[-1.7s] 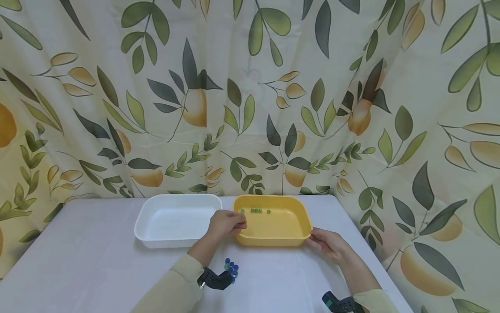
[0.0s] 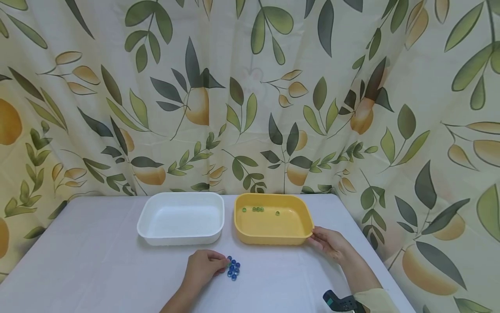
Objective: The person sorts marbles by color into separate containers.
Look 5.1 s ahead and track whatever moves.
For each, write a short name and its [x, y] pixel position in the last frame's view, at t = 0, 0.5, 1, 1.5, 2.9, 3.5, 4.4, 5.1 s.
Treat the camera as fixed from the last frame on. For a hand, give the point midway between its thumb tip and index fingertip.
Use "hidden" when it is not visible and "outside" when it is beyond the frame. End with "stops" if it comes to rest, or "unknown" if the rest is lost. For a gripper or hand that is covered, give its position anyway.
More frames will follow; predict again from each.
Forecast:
green glass marble: [228, 263] [229, 264] [229, 264] [229, 263] [227, 259] [234, 246] [245, 225] [246, 217]
left hand: [237, 261] [238, 263] [238, 264] [238, 264] [237, 255] [244, 244] [254, 224] [253, 218]

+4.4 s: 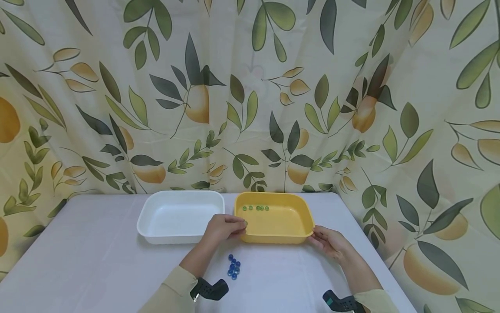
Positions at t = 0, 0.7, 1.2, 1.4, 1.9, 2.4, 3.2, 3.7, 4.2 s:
green glass marble: [245, 225] [246, 217] [288, 212] stops
left hand: [254, 223] [254, 217] [254, 215] [254, 215] [254, 215] [250, 213] [228, 206] [212, 203] [195, 204]

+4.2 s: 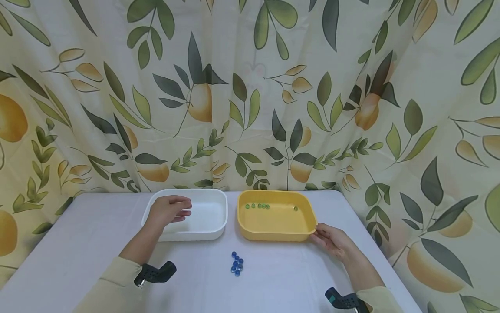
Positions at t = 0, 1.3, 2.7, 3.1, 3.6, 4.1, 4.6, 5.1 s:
left hand: [198, 202] [156, 206] [154, 214] stops
right hand: [321, 225] [321, 225] [322, 224] [322, 224] [324, 226] [319, 234] [311, 239] [294, 243]

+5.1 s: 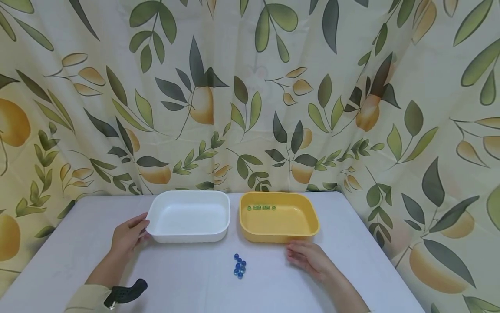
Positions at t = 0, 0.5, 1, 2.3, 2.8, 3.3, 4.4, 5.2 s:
blue glass marble: [244, 263] [244, 263] [244, 263] [244, 263] [243, 263] [243, 262] [247, 258] [233, 253]
right hand: [297, 244] [281, 248] [269, 251] [252, 260] [251, 262] [251, 262] [255, 259] [242, 253]

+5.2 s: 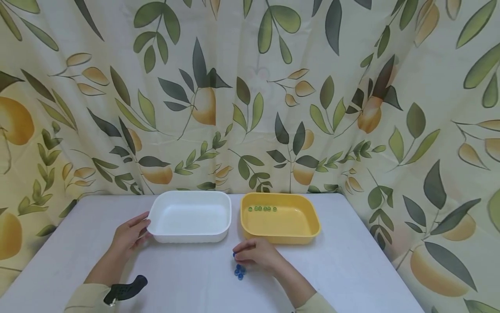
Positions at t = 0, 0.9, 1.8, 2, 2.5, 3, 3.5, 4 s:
blue glass marble: [234, 254] [216, 234] [205, 221] [204, 221] [203, 220] [203, 218] [205, 206] [205, 206]
right hand: [243, 254] [223, 233] [214, 220] [213, 220] [213, 216] [214, 215] [217, 212] [219, 212]

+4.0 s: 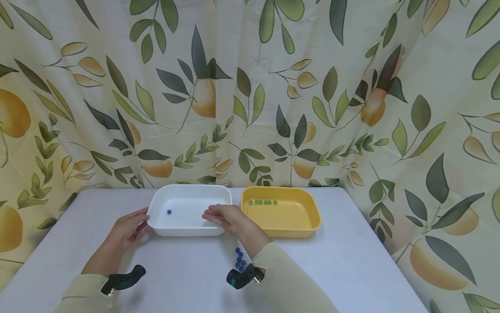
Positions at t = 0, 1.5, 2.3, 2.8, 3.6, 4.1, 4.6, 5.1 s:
blue glass marble: [241, 254] [241, 254] [240, 254] [241, 253] [242, 252] [241, 249] [237, 247] [232, 245]
right hand: [219, 207] [250, 248] [248, 251] [249, 252] [250, 250] [250, 248] [246, 244] [241, 243]

